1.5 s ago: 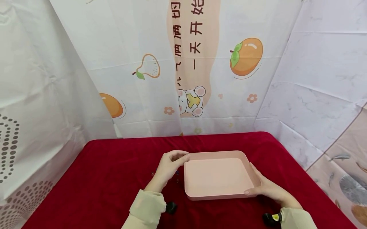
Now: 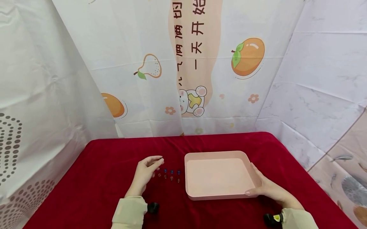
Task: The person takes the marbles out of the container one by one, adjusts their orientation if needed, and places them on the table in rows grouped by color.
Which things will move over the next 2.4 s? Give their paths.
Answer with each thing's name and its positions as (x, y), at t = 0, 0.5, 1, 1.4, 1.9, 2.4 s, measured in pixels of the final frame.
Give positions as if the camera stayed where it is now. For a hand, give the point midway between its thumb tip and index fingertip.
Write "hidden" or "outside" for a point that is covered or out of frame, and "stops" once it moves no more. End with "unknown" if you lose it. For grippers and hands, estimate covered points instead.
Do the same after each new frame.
blue glass marble: (162, 158) (154, 158) (153, 162) (153, 165) (154, 166) hidden
left hand: (160, 160) (152, 159) (151, 164) (151, 166) (152, 168) unknown

